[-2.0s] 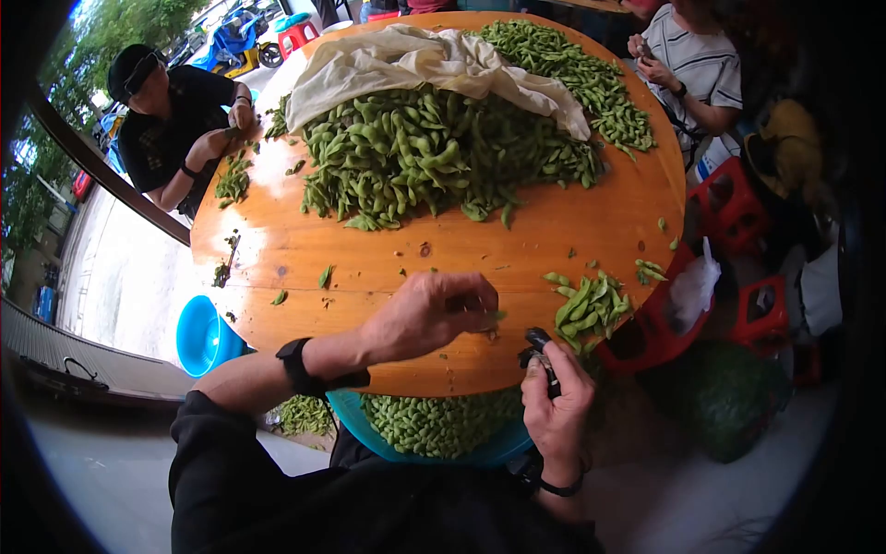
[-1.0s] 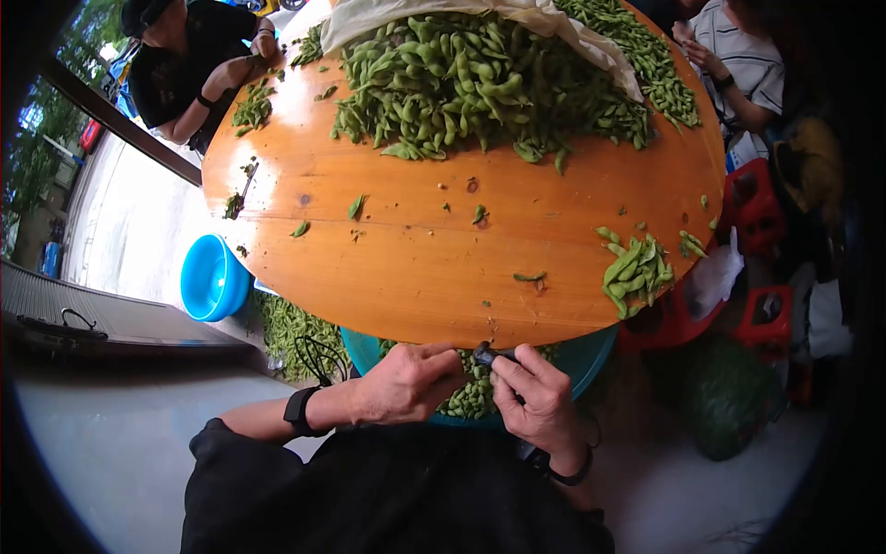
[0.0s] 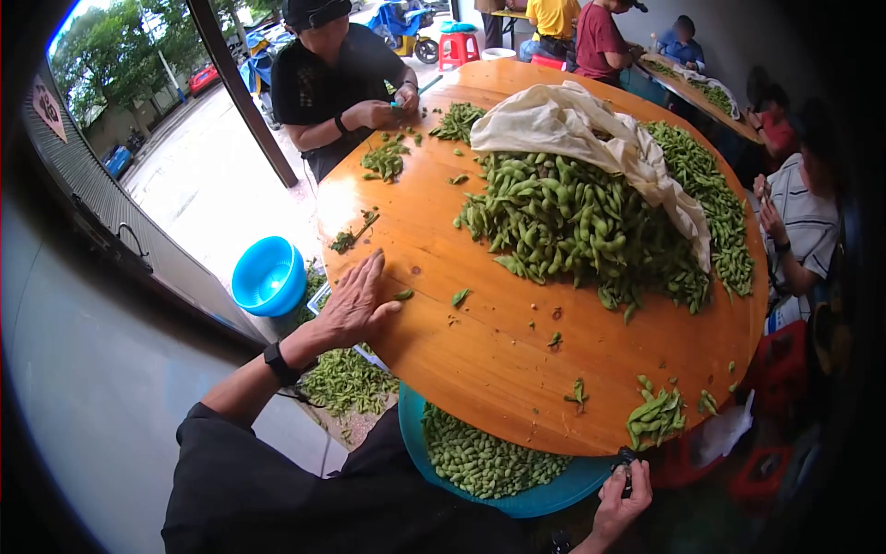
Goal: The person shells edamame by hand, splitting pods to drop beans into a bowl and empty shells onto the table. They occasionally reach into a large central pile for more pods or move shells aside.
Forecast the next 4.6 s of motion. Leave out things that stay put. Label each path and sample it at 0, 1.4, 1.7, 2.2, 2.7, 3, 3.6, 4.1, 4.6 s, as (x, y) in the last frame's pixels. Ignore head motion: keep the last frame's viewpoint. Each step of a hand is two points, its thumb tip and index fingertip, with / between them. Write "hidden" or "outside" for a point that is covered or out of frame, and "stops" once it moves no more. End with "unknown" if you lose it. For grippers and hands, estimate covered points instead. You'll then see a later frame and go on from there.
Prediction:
pile of empty edamame shells: (656, 417) (656, 417) (656, 417) (656, 417) (656, 417) (656, 417) (698, 417) hidden hidden
green pod scrap: (403, 295) (628, 380) (627, 380) (627, 380) hidden hidden hidden hidden hidden
thin pod scrap: (577, 393) (577, 393) (577, 393) (577, 393) (615, 426) (620, 428) hidden hidden hidden
left hand: (400, 309)/(380, 257) (603, 406)/(633, 361) (613, 355)/(622, 320) (549, 400)/(580, 328) (604, 442)/(644, 398) (592, 367)/(584, 367) (463, 350)/(474, 347) (444, 325)/(450, 321) (473, 349)/(477, 317)
right hand: (621, 471)/(622, 463) (616, 476)/(623, 471) (617, 476)/(623, 470) (625, 480)/(632, 475) (600, 490)/(616, 474) (533, 461)/(540, 443) (676, 387)/(680, 372) (497, 405)/(492, 388) (726, 422)/(726, 412)

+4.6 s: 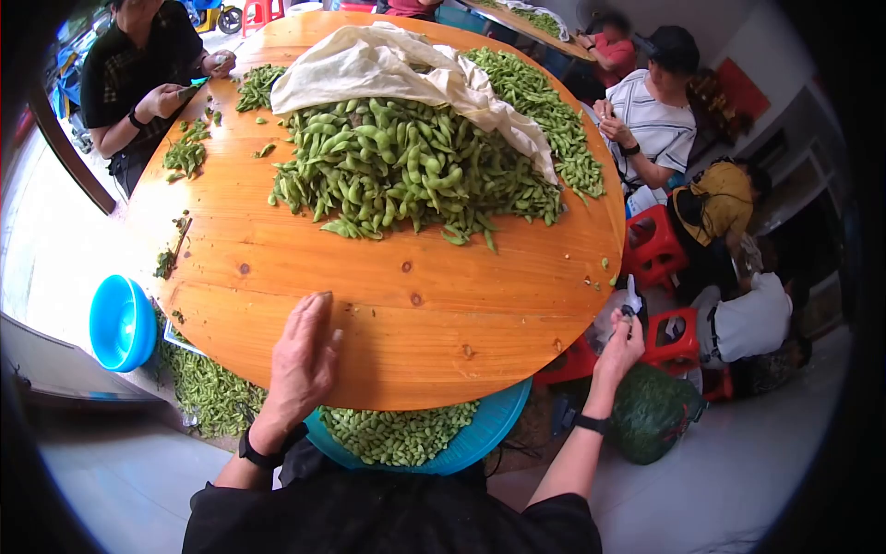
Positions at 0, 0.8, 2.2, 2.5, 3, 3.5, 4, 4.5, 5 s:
left hand: (335, 336)/(325, 301) (413, 361)/(429, 355) (255, 314)/(263, 309) (268, 313)/(272, 308) (271, 317)/(274, 311) (273, 319)/(276, 313) (431, 394)/(444, 369) (351, 252)/(361, 206) (419, 214)/(432, 180)
right hand: (621, 314)/(616, 306) (422, 349)/(423, 320) (484, 314)/(497, 292) (479, 338)/(495, 309) (606, 295)/(618, 294) (604, 283)/(611, 281) (415, 401)/(432, 348) (549, 265)/(537, 258) (495, 193)/(501, 176)

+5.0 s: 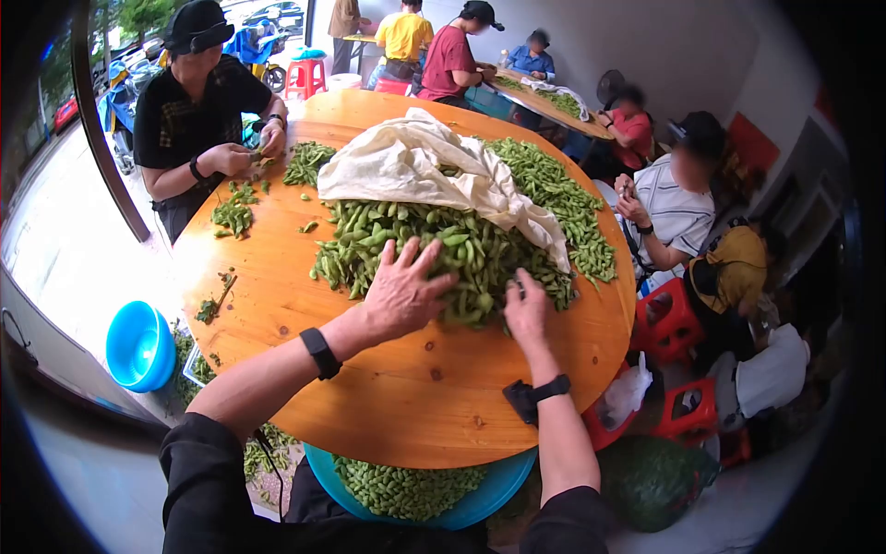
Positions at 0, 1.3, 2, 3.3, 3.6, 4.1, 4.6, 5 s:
large heap of edamame pods: (440, 258) (440, 278) (432, 279) (424, 284) stops
green edamame pod: hidden hidden hidden hidden hidden hidden (408, 424) (441, 428)
left hand: (443, 302)/(455, 273) (375, 268)/(369, 228) (403, 321)/(416, 299) (338, 233)/(332, 229) (371, 305)/(373, 298) (367, 388)/(355, 374) (402, 428)/(397, 427) (434, 435)/(430, 431)
right hand: (511, 283)/(518, 267) (519, 282)/(522, 273) (514, 380)/(513, 361) (527, 408)/(534, 395) (528, 406)/(537, 394) (529, 408)/(538, 396) (512, 420)/(518, 402) (452, 445)/(445, 420)

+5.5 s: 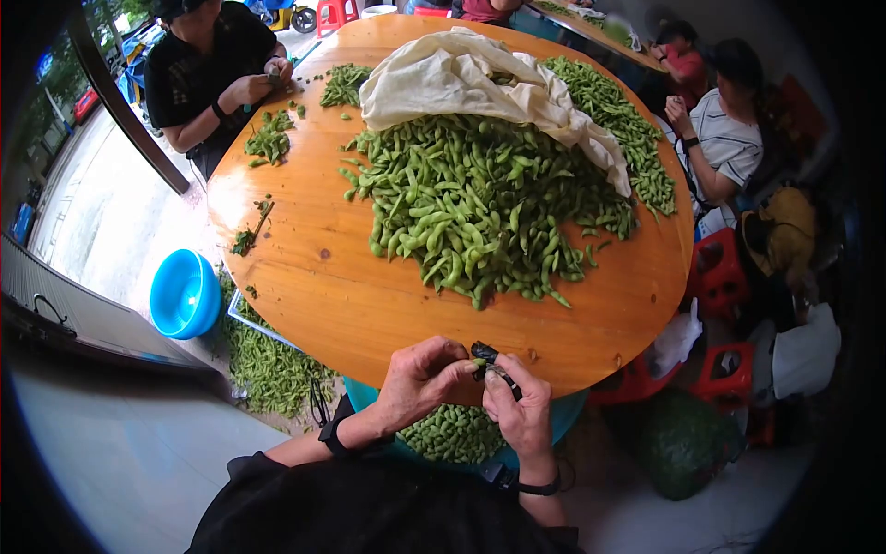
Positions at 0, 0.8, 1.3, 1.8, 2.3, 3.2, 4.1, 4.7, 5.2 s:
green edamame pod: (478, 364) (493, 373) (487, 377) (480, 368) (491, 376) (480, 388) hidden hidden hidden
left hand: (470, 367)/(466, 361) (480, 373)/(476, 353) (483, 370)/(480, 395) (469, 372)/(488, 370) (490, 383)/(491, 398) (479, 383)/(499, 384) (495, 392)/(503, 370) (479, 385)/(489, 377) (500, 401)/(498, 369)
right hand: (488, 378)/(482, 361) (502, 383)/(496, 370) (505, 382)/(496, 372) (501, 379)/(502, 366) (505, 384)/(503, 375) (489, 409)/(498, 398) (615, 424)/(621, 412) (515, 386)/(503, 373) (509, 395)/(505, 382)

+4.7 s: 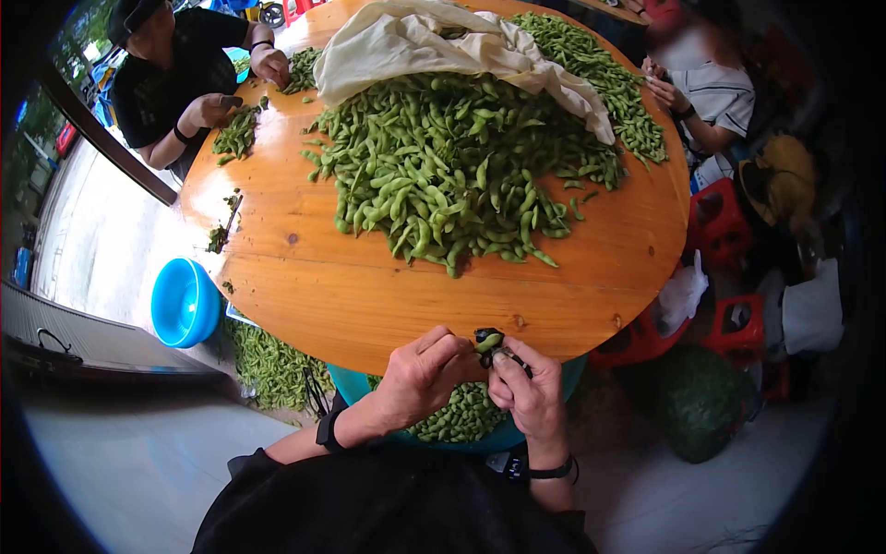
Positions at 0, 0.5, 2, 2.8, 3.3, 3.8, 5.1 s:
green edamame pod: (487, 342) (485, 359) (483, 349) (475, 351) (476, 348) (471, 340) (495, 364)
left hand: (459, 360)/(468, 350) (480, 377)/(478, 342) (473, 359)/(484, 348) (469, 346)/(473, 351) (474, 346)/(475, 347) (471, 339)/(469, 340) (488, 369)/(488, 367)
right hand: (498, 359)/(484, 345) (493, 369)/(487, 355) (502, 364)/(507, 346) (486, 371)/(493, 353) (490, 373)/(495, 352) (492, 354)/(497, 337) (513, 376)/(505, 356)

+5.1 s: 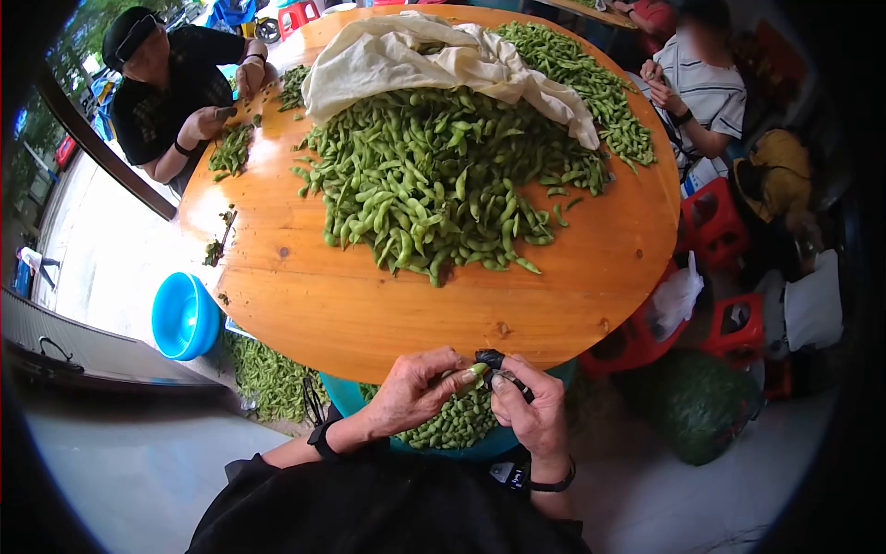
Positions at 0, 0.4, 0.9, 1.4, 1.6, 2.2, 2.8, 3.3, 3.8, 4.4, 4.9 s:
left hand: (470, 375)/(471, 374) (466, 376)/(470, 360) (455, 379)/(458, 360) (457, 378)/(461, 366) (465, 380)/(461, 378) (451, 369)/(469, 369) (419, 228)/(413, 212) (392, 252)/(415, 238) (401, 252)/(407, 240) (454, 359)/(454, 355) (459, 366)/(454, 358)
right hand: (494, 382)/(485, 362) (491, 376)/(485, 358) (479, 376)/(477, 362) (479, 376)/(475, 365) (483, 381)/(483, 366) (499, 381)/(499, 368) (614, 369)/(619, 353) (558, 363)/(559, 344) (527, 366)/(528, 351) (481, 366)/(471, 347) (483, 368)/(470, 355)

